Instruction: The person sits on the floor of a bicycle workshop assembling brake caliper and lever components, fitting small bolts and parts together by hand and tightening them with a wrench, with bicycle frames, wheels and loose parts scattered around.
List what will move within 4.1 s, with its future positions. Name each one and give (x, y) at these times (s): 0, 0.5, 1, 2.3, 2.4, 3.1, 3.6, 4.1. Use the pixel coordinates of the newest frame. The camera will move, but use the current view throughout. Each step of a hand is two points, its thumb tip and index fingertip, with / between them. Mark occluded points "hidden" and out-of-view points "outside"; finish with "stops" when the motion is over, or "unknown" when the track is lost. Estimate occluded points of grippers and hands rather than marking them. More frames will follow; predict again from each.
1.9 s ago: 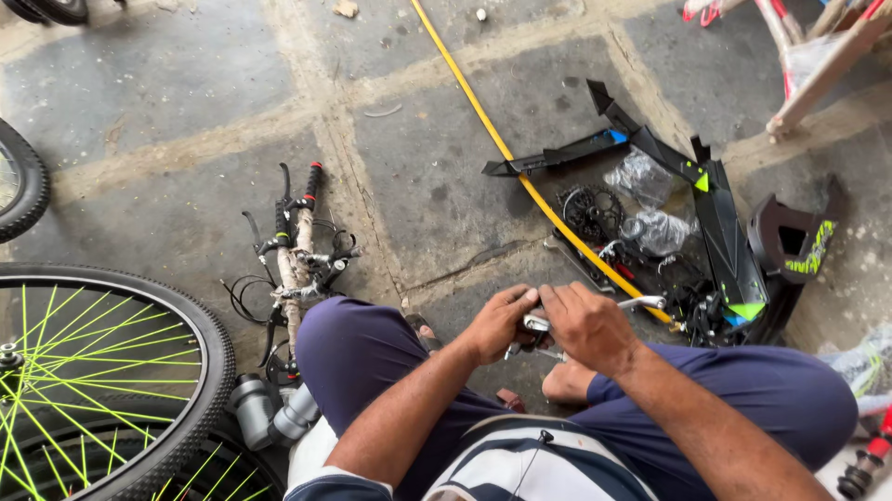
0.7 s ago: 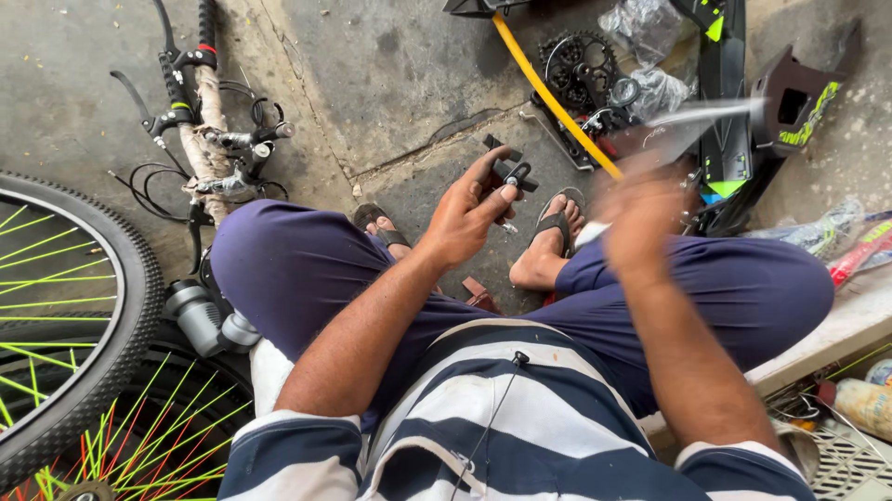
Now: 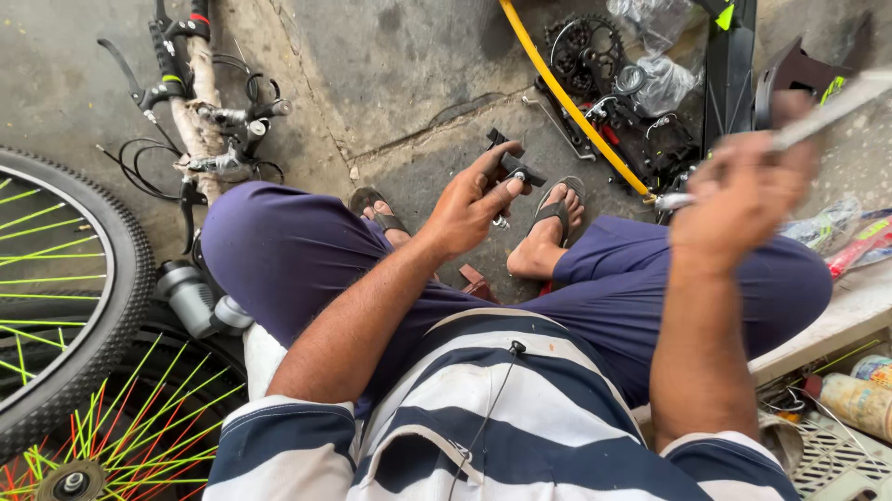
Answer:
black brake caliper: (510, 170) (518, 170) (515, 180) (450, 158) (447, 139) (451, 146) (464, 157) (455, 152)
silver L-shaped socket wrench: (774, 143) (625, 160) (519, 218) (583, 115) (563, 133) (596, 133) (513, 180) (605, 145)
left hand: (520, 180)/(522, 147) (522, 176)/(533, 155) (515, 169)/(534, 160) (496, 154)/(495, 141) (494, 145)/(494, 135) (501, 157)/(499, 145) (503, 157)/(501, 146) (512, 165)/(508, 150)
right hand: (732, 147)/(746, 130) (596, 174)/(600, 166) (520, 185)/(533, 172) (522, 173)/(531, 170) (504, 177)/(519, 169) (510, 188)/(533, 184) (505, 184)/(518, 200) (515, 190)/(533, 188)

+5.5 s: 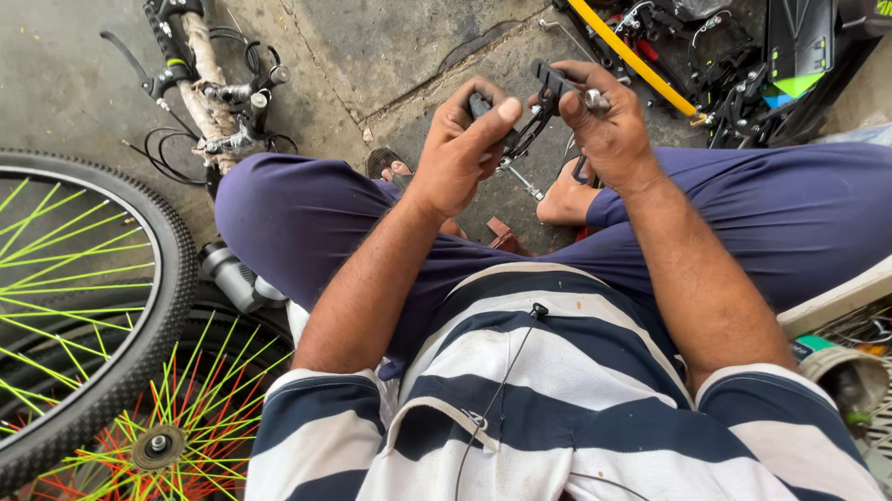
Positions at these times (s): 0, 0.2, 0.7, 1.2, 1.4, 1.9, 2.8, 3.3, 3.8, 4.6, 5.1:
black brake caliper: (527, 122) (590, 105) hidden hidden hidden (686, 19) (673, 28) (667, 29) (670, 35) hidden hidden
silver L-shaped socket wrench: (594, 103) (668, 105) (833, 24) outside outside (735, 17) (723, 24) (715, 28) (718, 33) outside (612, 3)
left hand: (507, 107)/(502, 110) (483, 82)/(488, 50) (100, 215)/(108, 207) (437, 286)/(433, 292) (445, 274)/(442, 280) (454, 261)/(453, 267) (444, 257)/(446, 263) (446, 256)/(448, 261) (443, 257)/(447, 262) (188, 221)/(159, 203) (261, 175)/(199, 170)
right hand: (564, 100)/(551, 68) (630, 96)/(658, 50) (891, 143)/outside outside outside (694, 11)/outside (686, 24)/(700, 8) (679, 28)/(692, 15) (683, 34)/(698, 21) outside outside

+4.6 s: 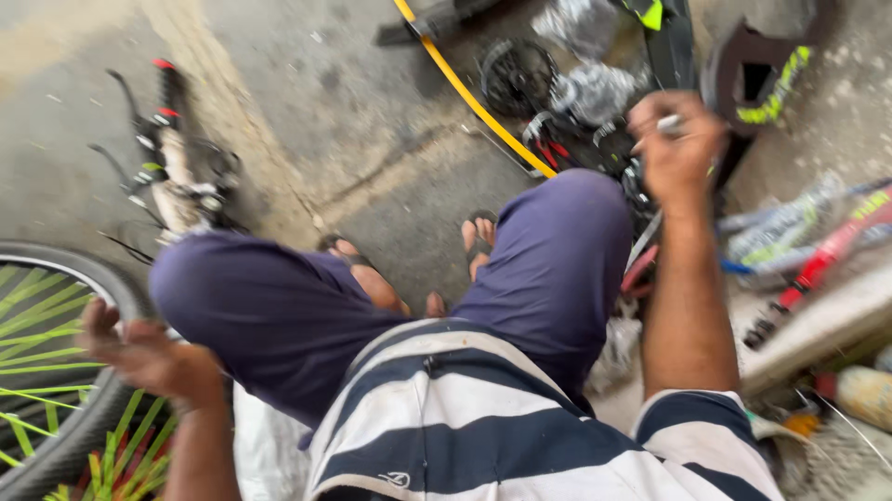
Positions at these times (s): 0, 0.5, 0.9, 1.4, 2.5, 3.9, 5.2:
black brake caliper: hidden hidden hidden (509, 68) (323, 141) (364, 167) (351, 181)
silver L-shaped socket wrench: (669, 127) (518, 121) (629, 134) (578, 85) (438, 172) (414, 184) (398, 200)
left hand: (125, 323)/(105, 306) (196, 280)/(139, 279) (228, 229)/(186, 217) (402, 165)/(394, 121) (265, 139)/(328, 101) (335, 131)/(317, 103) (340, 137)/(315, 132)
right hand: (637, 107)/(641, 104) (490, 110)/(507, 95) (608, 93)/(605, 96) (539, 69)/(528, 58) (391, 168)/(390, 147) (385, 191)/(383, 170) (375, 208)/(371, 182)

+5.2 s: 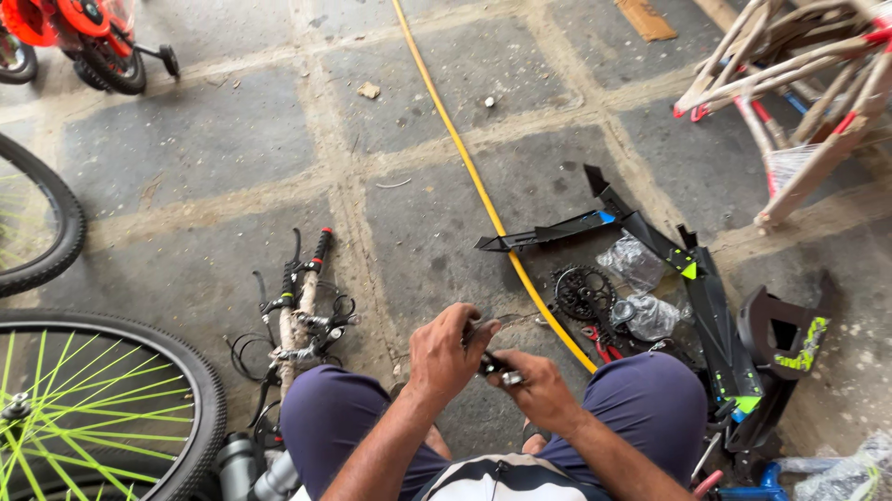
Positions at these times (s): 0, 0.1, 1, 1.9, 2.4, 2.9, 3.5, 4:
left hand: (494, 324)/(474, 316) (496, 330)/(476, 322) (486, 326)/(477, 327) (476, 324)/(477, 322) (492, 328)/(483, 321) (480, 325)/(479, 320) (492, 327)/(489, 315) (500, 326)/(488, 299)

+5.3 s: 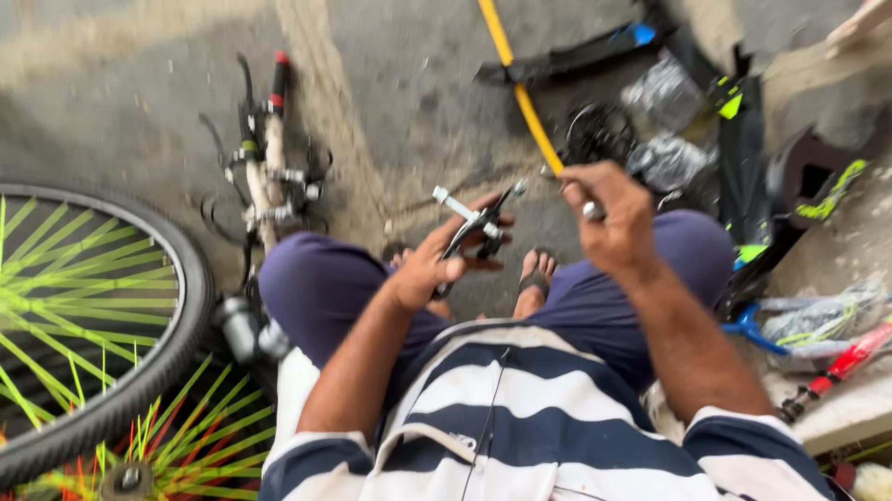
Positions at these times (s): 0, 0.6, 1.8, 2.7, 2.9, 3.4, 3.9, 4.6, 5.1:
black brake caliper: (477, 230) (485, 229) (481, 230) (484, 227) (491, 226) (422, 183) (440, 208) (472, 229) (475, 226)
silver L-shaped socket wrench: (592, 210) (557, 198) (558, 176) (539, 211) (560, 206) (594, 42) (587, 103) (536, 140) (579, 132)
left hand: (453, 268)/(489, 199) (479, 262)/(507, 190) (463, 244)/(497, 195) (474, 239)/(498, 196) (467, 237)/(507, 195) (367, 187)/(424, 146) (402, 210)/(445, 163) (472, 235)/(491, 198) (444, 225)/(499, 193)
right hand: (573, 191)/(570, 181) (534, 182)/(544, 178) (519, 236)/(529, 206) (507, 219)/(516, 214) (532, 228)/(535, 220) (608, 39)/(587, 76) (537, 161)/(544, 144) (511, 225)/(505, 210) (527, 234)/(536, 214)

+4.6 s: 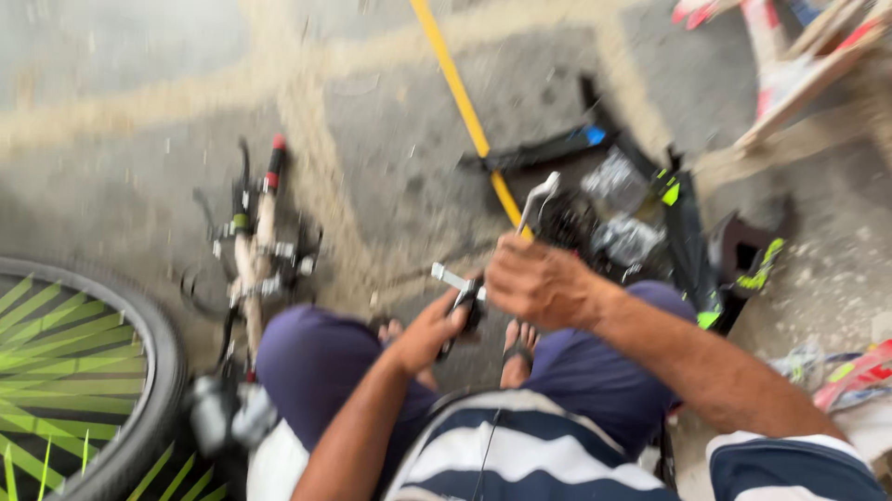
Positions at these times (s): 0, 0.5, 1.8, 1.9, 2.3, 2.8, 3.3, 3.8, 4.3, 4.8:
black brake caliper: (464, 303) (469, 300) (479, 309) (469, 290) (439, 284) (449, 287) (458, 290) (449, 286) (472, 299) (477, 286)
silver L-shaped socket wrench: (524, 225) (560, 219) (503, 311) (521, 291) (646, 312) (575, 266) (486, 313) (505, 270) (498, 274) (518, 251)
left hand: (467, 309)/(479, 275) (443, 300)/(488, 270) (492, 332)/(501, 278) (483, 307)/(484, 268) (448, 272)/(449, 255) (413, 265)/(464, 251) (441, 276)/(462, 260) (438, 264)/(457, 255) (490, 304)/(484, 267) (487, 304)/(478, 272)
right hand: (505, 300)/(499, 286) (520, 308)/(527, 289) (490, 323)/(480, 300) (502, 292)/(491, 270) (632, 303)/(595, 307) (544, 252)/(536, 252) (475, 310)/(461, 288) (475, 271)/(481, 252) (483, 280)/(476, 250) (485, 243)/(500, 232)

